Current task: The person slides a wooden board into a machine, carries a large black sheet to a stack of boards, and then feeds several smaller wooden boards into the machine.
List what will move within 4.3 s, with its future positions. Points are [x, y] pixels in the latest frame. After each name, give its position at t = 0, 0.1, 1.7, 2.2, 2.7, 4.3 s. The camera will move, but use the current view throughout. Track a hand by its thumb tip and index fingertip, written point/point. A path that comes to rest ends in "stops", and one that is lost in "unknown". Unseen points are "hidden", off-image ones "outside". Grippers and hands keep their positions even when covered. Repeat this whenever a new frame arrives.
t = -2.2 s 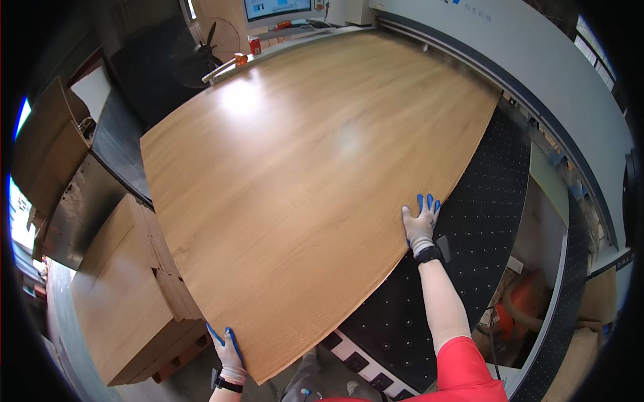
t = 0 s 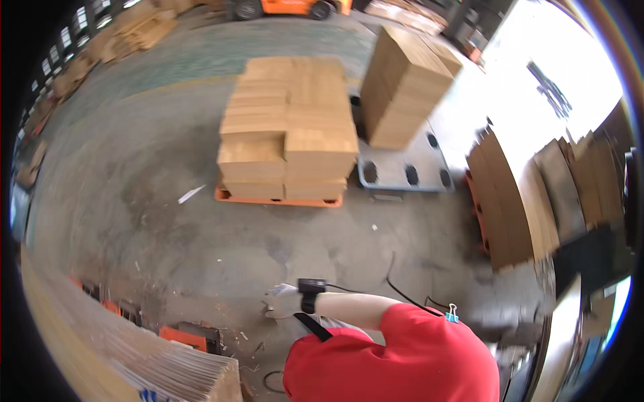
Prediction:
large light wood-grain board: [58, 342] [58, 342] hidden outside outside [579, 346]
left hand: [176, 399]/[158, 389] [172, 394]/[156, 383] outside [342, 393]/[327, 387] [490, 335]/[482, 330] [555, 340]/[554, 348]
right hand: [274, 316]/[274, 303] [259, 318]/[261, 305] outside [102, 256]/[104, 255] [270, 401]/[256, 389] [530, 301]/[526, 303]

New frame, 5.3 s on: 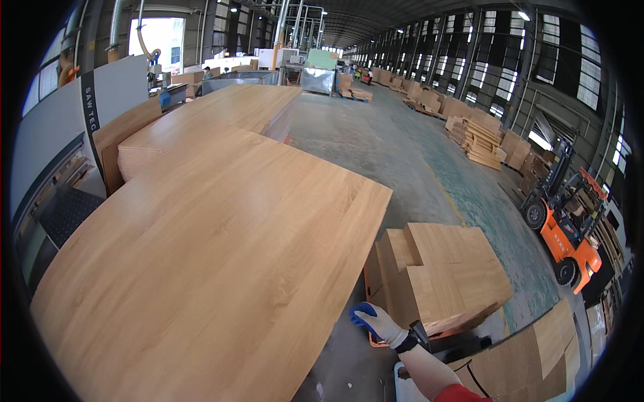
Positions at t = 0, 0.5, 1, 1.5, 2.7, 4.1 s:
large light wood-grain board: [206, 261] [185, 247] [197, 331] [176, 363] hidden hidden
right hand: [358, 313]/[354, 313] [347, 184]/[354, 173] [337, 172]/[342, 168] [308, 208]/[311, 207] [136, 253]/[138, 238] unknown

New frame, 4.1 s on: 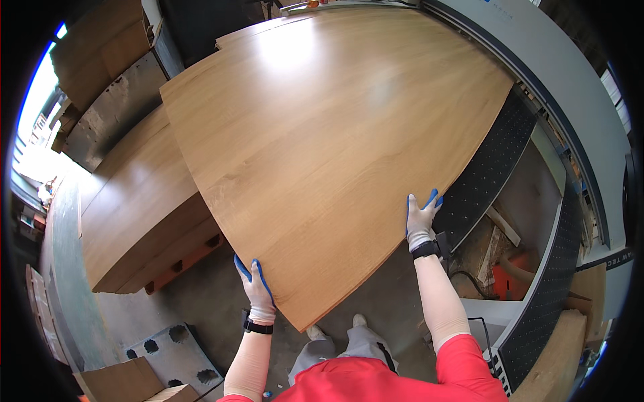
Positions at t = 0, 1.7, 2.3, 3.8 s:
large light wood-grain board: [327, 136] [446, 110] [446, 110] [323, 85]
left hand: [256, 261]/[245, 249] [276, 280]/[280, 283] [292, 285]/[301, 287] [287, 117]/[293, 118]
right hand: [412, 194]/[439, 191] [409, 400]/[405, 398] [439, 351]/[440, 350] [428, 150]/[427, 169]

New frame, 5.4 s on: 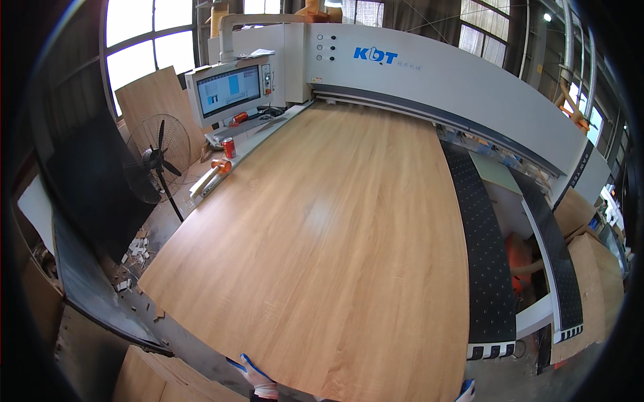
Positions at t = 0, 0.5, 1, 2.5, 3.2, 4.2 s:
large light wood-grain board: [337, 221] [368, 194] [417, 157] hidden hidden hidden
left hand: [239, 358]/[228, 350] [253, 273]/[233, 263] outside [535, 371]/[533, 373] [556, 369]/[553, 371] unknown
right hand: [474, 379]/[472, 379] [503, 304]/[513, 293] outside outside unknown

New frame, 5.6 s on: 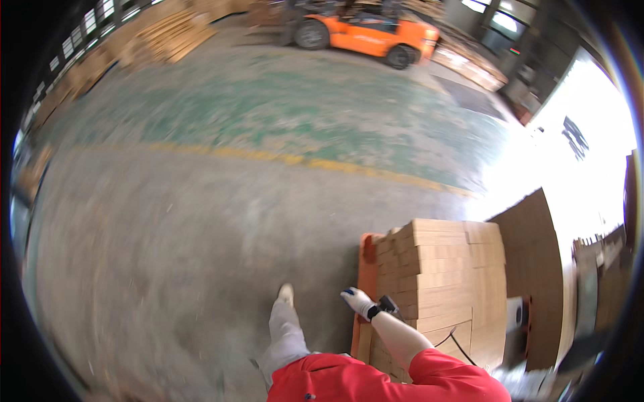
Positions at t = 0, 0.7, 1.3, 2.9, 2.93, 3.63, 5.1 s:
left hand: [271, 389]/[279, 392] [285, 133]/[286, 141] [351, 95]/[349, 103] [447, 78]/[446, 81] [444, 78]/[442, 80] [463, 79]/[461, 82] [470, 81]/[468, 83]
right hand: [341, 297]/[342, 299] [365, 249]/[364, 255] [418, 161]/[415, 163] [474, 107]/[474, 108] [478, 104]/[478, 105] [481, 92]/[481, 94] [475, 82]/[476, 82]

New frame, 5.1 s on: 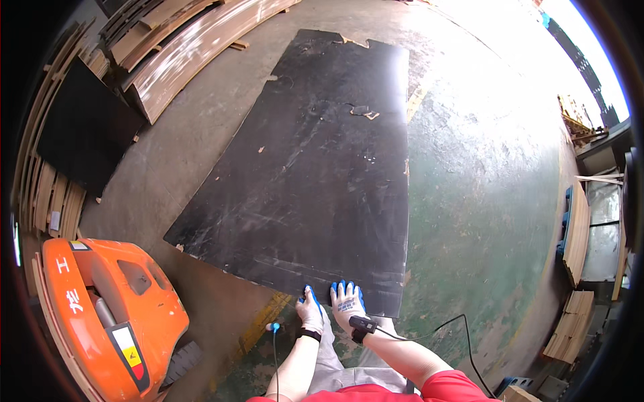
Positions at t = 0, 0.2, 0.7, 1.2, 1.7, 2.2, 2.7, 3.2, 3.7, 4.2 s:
large black sheet: [317, 166] [323, 176] [329, 199] [359, 148] [382, 91] [373, 65] [350, 80] [361, 80] [397, 103] [440, 108]
left hand: [308, 284]/[311, 291] [269, 307]/[284, 298] [183, 287]/[188, 279] [259, 32]/[261, 41] outside outside [305, 20]/[305, 22] [301, 18]/[303, 22] [311, 4]/[309, 8] unknown
right hand: [342, 303]/[341, 285] [349, 329]/[350, 316] [435, 368]/[436, 363] [537, 172]/[537, 163] [536, 40]/[536, 30] [504, 38]/[506, 35] [423, 35]/[423, 35] [421, 32]/[421, 33] [429, 48]/[430, 48] [524, 50]/[525, 54]

